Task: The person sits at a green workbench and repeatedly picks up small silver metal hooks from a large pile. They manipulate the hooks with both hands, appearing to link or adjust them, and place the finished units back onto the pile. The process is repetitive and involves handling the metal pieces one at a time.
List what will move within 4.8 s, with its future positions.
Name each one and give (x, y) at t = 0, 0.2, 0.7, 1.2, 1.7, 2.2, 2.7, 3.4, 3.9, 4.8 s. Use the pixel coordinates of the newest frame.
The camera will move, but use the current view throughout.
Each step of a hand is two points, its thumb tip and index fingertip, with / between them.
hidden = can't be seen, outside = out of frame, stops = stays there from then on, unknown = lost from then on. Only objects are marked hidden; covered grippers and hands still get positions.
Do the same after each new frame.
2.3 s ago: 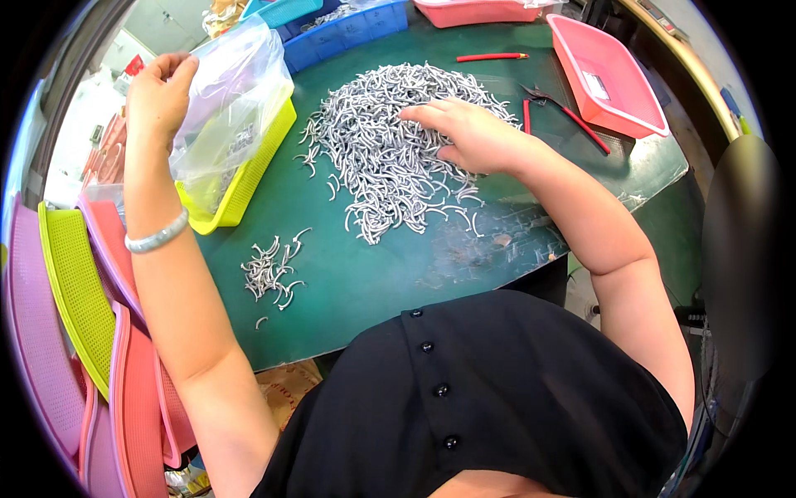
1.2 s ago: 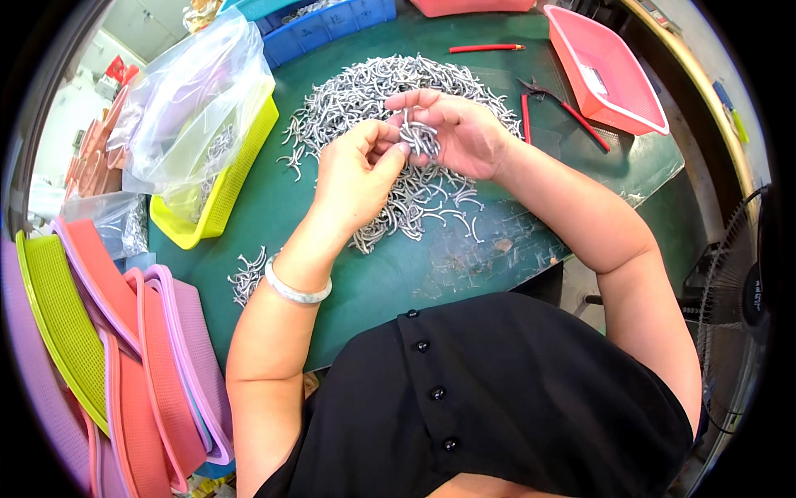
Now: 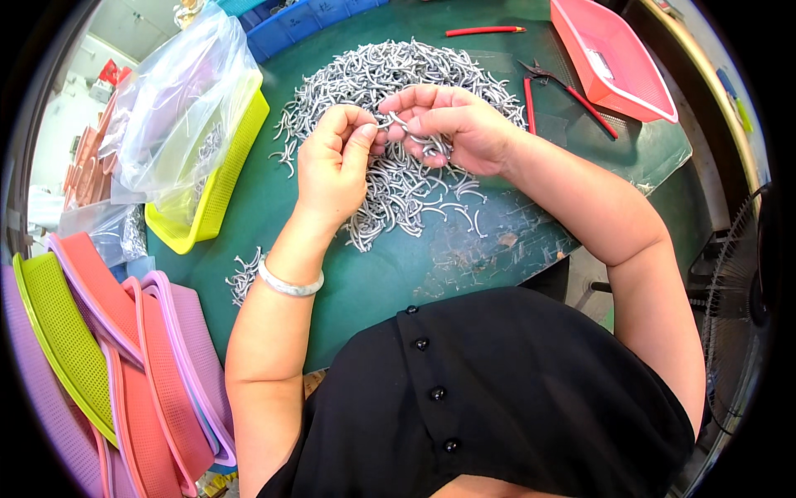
handful of curved silver metal hooks: (428, 141) (430, 140) (435, 152) (435, 156) (436, 154) stops
curved silver metal hook: hidden hidden hidden hidden (402, 140) (402, 138) (393, 127) (383, 129) (365, 128) hidden
left hand: (370, 128)/(374, 126) (369, 126)/(373, 123) (380, 133)/(379, 119) (387, 132)/(388, 122) (381, 127)/(381, 121) (375, 128)/(375, 122) (378, 124)/(381, 130) (393, 132)/(394, 122) (380, 125)/(383, 120) (371, 121)/(374, 124)
right hand: (412, 122)/(386, 110) (407, 110)/(389, 113) (405, 136)/(392, 122) (405, 138)/(388, 122) (414, 137)/(385, 114) (416, 139)/(386, 112) (413, 135)/(388, 108) (405, 133)/(385, 112) (408, 128)/(386, 111) (405, 123)/(384, 118)

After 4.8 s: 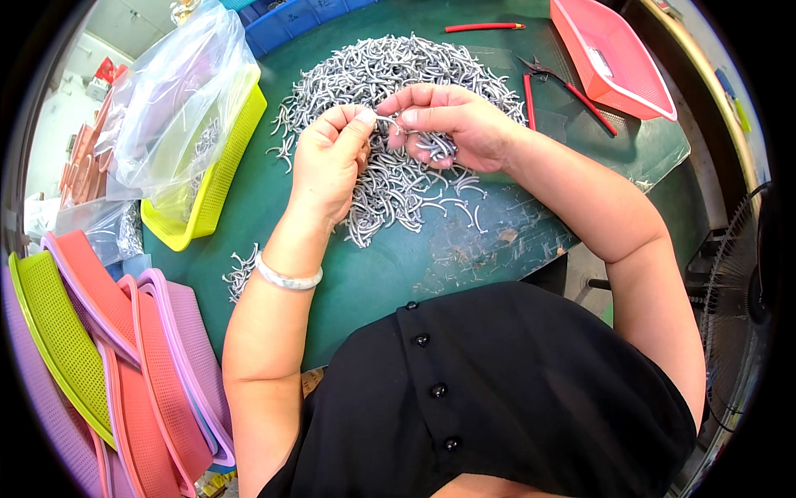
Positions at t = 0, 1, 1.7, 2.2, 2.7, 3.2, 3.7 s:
left hand: (370, 115)/(374, 118) (373, 120)/(376, 110) (377, 126)/(382, 122) (378, 123)/(380, 115) (396, 129)/(386, 120) (391, 120)/(385, 113) (377, 118)/(381, 126)
right hand: (404, 117)/(383, 112) (406, 116)/(387, 110) (404, 108)/(385, 111) (405, 121)/(393, 118) (402, 113)/(390, 111) (400, 120)/(391, 116) (405, 134)/(387, 106)

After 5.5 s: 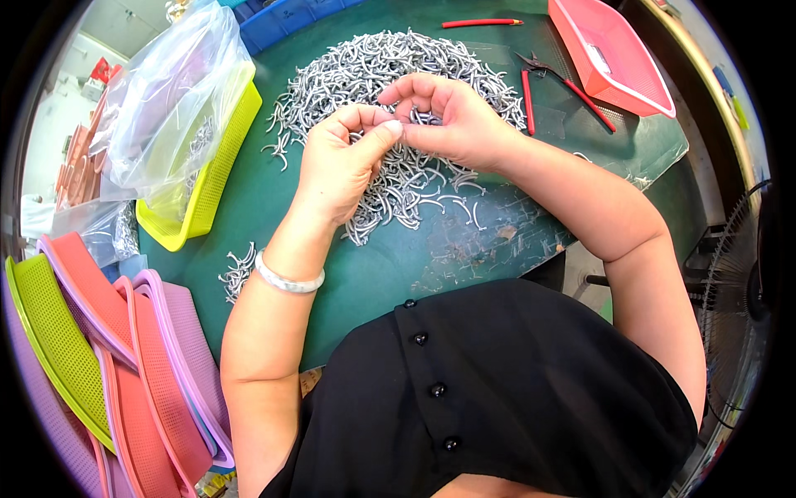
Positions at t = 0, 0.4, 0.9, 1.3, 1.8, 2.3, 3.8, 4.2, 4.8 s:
handful of curved silver metal hooks: (425, 120) (426, 119) (435, 138) (435, 136) (423, 124) (427, 112) (426, 111) (428, 110) (416, 129)
left hand: (395, 124)/(394, 123) (372, 113)/(377, 117) (366, 115)/(370, 124) (379, 120)/(379, 126) (394, 124)/(396, 118) (378, 115)/(380, 107) outside (403, 59)/(403, 65) (394, 124)/(394, 119)
right hand: (399, 134)/(381, 102) (399, 131)/(384, 104) (397, 119)/(392, 115) (398, 119)/(387, 107) (396, 146)/(376, 103) (402, 123)/(385, 87) (418, 124)/(390, 89) (434, 129)/(388, 70) (422, 151)/(372, 100)

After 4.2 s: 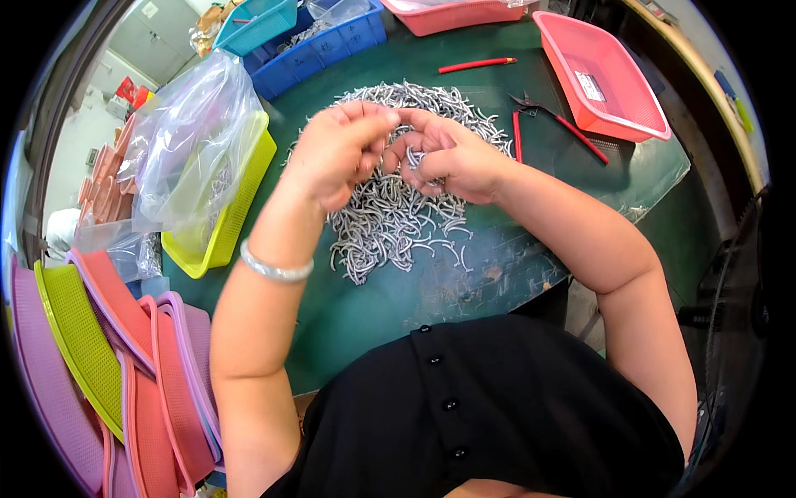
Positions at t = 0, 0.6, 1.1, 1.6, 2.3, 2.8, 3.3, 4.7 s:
handful of curved silver metal hooks: (418, 161) (407, 179) (410, 185) (430, 193) hidden hidden (412, 182) (430, 197)
curved silver metal hook: hidden hidden hidden (377, 170) (377, 168) (360, 159) (359, 170) hidden
left hand: (391, 116)/(393, 121) (387, 175)/(388, 170) (396, 188)/(395, 182) (370, 175)/(365, 164) (366, 171)/(366, 159) (358, 162)/(358, 152) (348, 161)/(358, 152) (370, 173)/(370, 168)
right hand: (422, 179)/(383, 124) (412, 200)/(369, 152) (402, 201)/(364, 146) (391, 180)/(380, 176) (387, 180)/(378, 174) (390, 186)/(381, 183) (410, 200)/(373, 173) (391, 178)/(374, 157)

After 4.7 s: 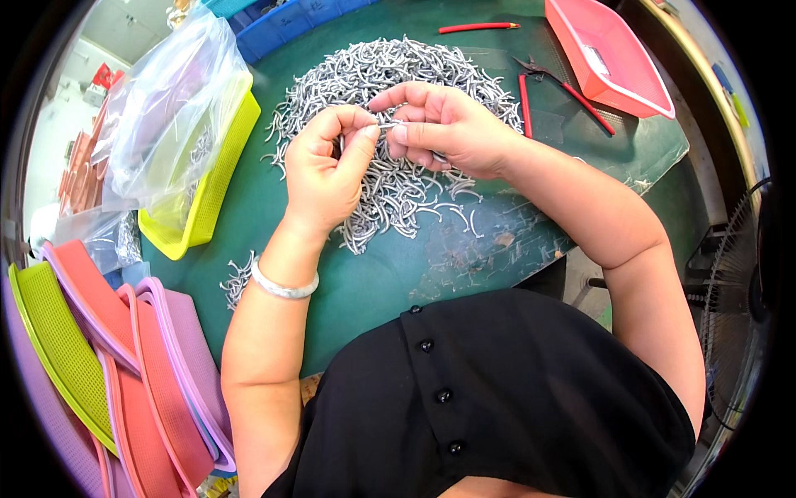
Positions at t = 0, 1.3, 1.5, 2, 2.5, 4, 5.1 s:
curved silver metal hook: hidden (397, 121) (394, 125) (379, 119) (361, 123) hidden hidden
left hand: (371, 130)/(370, 125) (365, 127)/(365, 118) (385, 127)/(388, 115) (364, 118)/(366, 117) (361, 118)/(373, 108) (393, 135)/(393, 127) (390, 128)/(387, 118)

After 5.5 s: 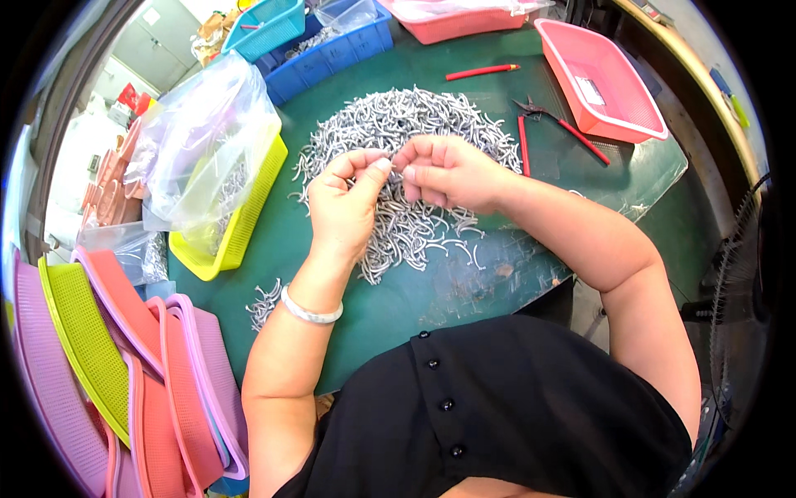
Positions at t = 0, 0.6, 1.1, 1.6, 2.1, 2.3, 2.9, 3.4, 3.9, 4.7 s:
handful of curved silver metal hooks: hidden hidden (440, 183) (434, 174) (426, 183) (427, 182) (427, 182) (426, 174) (422, 169) (419, 172)
curved silver metal hook: (394, 172) (315, 41) hidden hidden hidden hidden hidden hidden hidden hidden
curved silver metal hook: hidden hidden hidden hidden (415, 186) (411, 184) (413, 192) (395, 172) hidden hidden
left hand: (383, 161)/(382, 153) (317, 39)/(309, 45) (177, 63)/(183, 66) (384, 171)/(375, 151) (408, 198)/(406, 189) (404, 198)/(405, 185) (399, 191)/(399, 196) (388, 181)/(391, 186) (383, 184)/(380, 177) (400, 178)/(402, 182)
right hand: (407, 176)/(396, 173) (408, 194)/(397, 188) (436, 195)/(404, 178) (427, 171)/(399, 155) (423, 175)/(394, 155) (422, 171)/(396, 151) (422, 180)/(393, 159) (426, 185)/(396, 159) (418, 189)/(386, 134) (418, 189)/(390, 119)

